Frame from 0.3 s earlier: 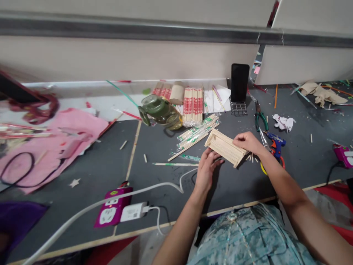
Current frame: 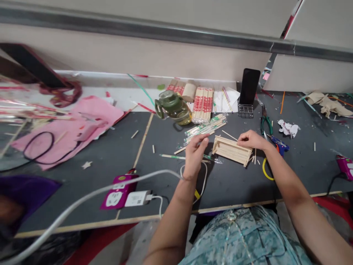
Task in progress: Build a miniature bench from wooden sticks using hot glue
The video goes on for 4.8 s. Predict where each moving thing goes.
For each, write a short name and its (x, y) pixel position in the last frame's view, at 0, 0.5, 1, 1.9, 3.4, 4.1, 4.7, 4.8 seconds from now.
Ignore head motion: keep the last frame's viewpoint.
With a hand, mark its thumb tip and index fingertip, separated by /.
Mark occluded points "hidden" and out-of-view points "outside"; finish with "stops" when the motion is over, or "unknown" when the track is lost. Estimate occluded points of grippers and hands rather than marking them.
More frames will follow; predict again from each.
blue hot glue gun: (280, 144) (280, 144) (280, 144) (280, 144) hidden (279, 145) (291, 142) (291, 140)
left hand: (209, 140)/(210, 137) (217, 135)/(218, 136) (217, 135)/(217, 137) (216, 139)/(216, 139) (215, 140)/(215, 140) (218, 141)/(216, 141) stops

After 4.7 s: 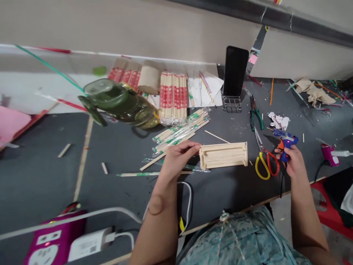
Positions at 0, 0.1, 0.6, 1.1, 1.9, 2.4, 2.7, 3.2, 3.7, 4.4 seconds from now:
blue hot glue gun: (286, 141) (288, 139) (250, 146) (254, 129) (249, 130) stops
left hand: (202, 146)/(201, 148) (201, 146)/(201, 148) (203, 147)/(203, 149) (208, 149)/(209, 152) (207, 152)/(208, 155) (209, 152)/(208, 157) (208, 152)/(208, 157) (207, 151)/(209, 156) (209, 152)/(208, 157) (210, 152)/(208, 158)
right hand: (282, 148)/(282, 145) (281, 148)/(280, 143) (250, 158)/(253, 150) (249, 138)/(251, 139) (246, 145)/(248, 146) stops

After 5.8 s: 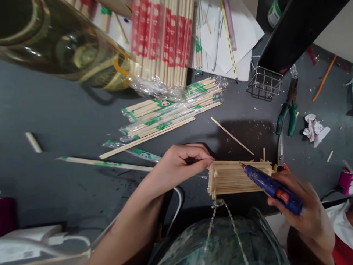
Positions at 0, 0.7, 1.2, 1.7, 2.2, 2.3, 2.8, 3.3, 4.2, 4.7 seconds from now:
blue hot glue gun: (273, 189) (299, 173) (269, 185) (264, 188) (268, 187) (269, 186) (265, 187) (261, 183) (265, 181) (267, 182)
right hand: (271, 199)/(269, 186) (288, 183)/(289, 172) (266, 196)/(265, 184) (261, 200)/(261, 187) (264, 197)/(264, 185) (264, 197)/(264, 185) (262, 196)/(261, 188) (259, 193)/(259, 185) (263, 192)/(264, 184) (264, 194)/(265, 183)

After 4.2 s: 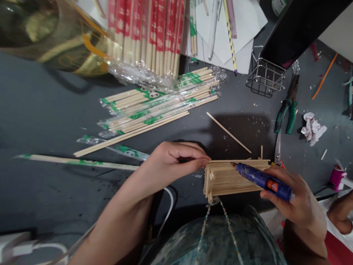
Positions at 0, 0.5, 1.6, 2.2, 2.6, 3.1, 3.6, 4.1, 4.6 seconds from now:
blue hot glue gun: (264, 181) (265, 182) (267, 180) (268, 181) (267, 180) (269, 179) (269, 180) (271, 179) (273, 178)
right hand: (262, 193)/(262, 184) (263, 195)/(263, 183) (265, 191)/(264, 183) (266, 192)/(265, 184) (266, 191)/(265, 184) (269, 191)/(267, 181) (268, 191)/(267, 183) (270, 190)/(268, 182) (271, 190)/(269, 180)

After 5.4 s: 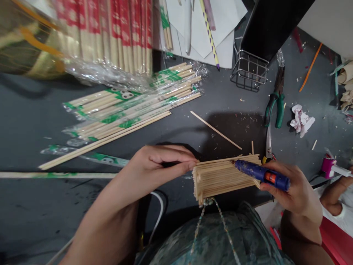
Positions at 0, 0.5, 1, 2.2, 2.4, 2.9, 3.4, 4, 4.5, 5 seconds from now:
blue hot glue gun: (262, 174) (268, 171) (266, 169) (278, 165) (280, 165) (284, 165) (288, 165) (288, 165) (288, 165) (276, 177)
right hand: (260, 186)/(259, 176) (267, 182)/(265, 173) (264, 181)/(265, 172) (278, 176)/(277, 170) (280, 176)/(279, 170) (284, 175)/(285, 173) (286, 175)/(290, 177) (287, 175)/(288, 176) (286, 174)/(287, 173) (273, 188)/(270, 176)

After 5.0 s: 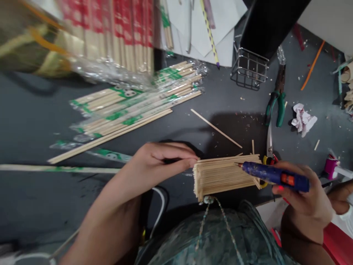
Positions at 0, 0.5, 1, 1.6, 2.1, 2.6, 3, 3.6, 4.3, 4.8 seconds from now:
miniature wooden stick bench: (227, 175) (221, 180) (218, 181) (219, 181) (220, 180) (223, 178) (226, 176) stops
blue hot glue gun: (275, 175) (236, 173) (233, 171) (235, 171) (241, 171) (250, 169) (257, 168) (268, 167) (280, 163) (286, 163)
left hand: (196, 161)/(199, 168) (196, 162)/(196, 170) (196, 162)/(195, 171) (195, 162)/(197, 170) (196, 161)/(196, 169) (195, 161)/(194, 172) (194, 161)/(195, 172) (194, 162)/(198, 168) stops
right hand: (271, 186)/(269, 174) (237, 186)/(233, 177) (234, 185)/(231, 177) (235, 186)/(236, 179) (241, 184)/(242, 178) (249, 182)/(252, 178) (257, 181)/(259, 180) (268, 178)/(271, 180) (280, 174)/(284, 178) (286, 173)/(289, 179)

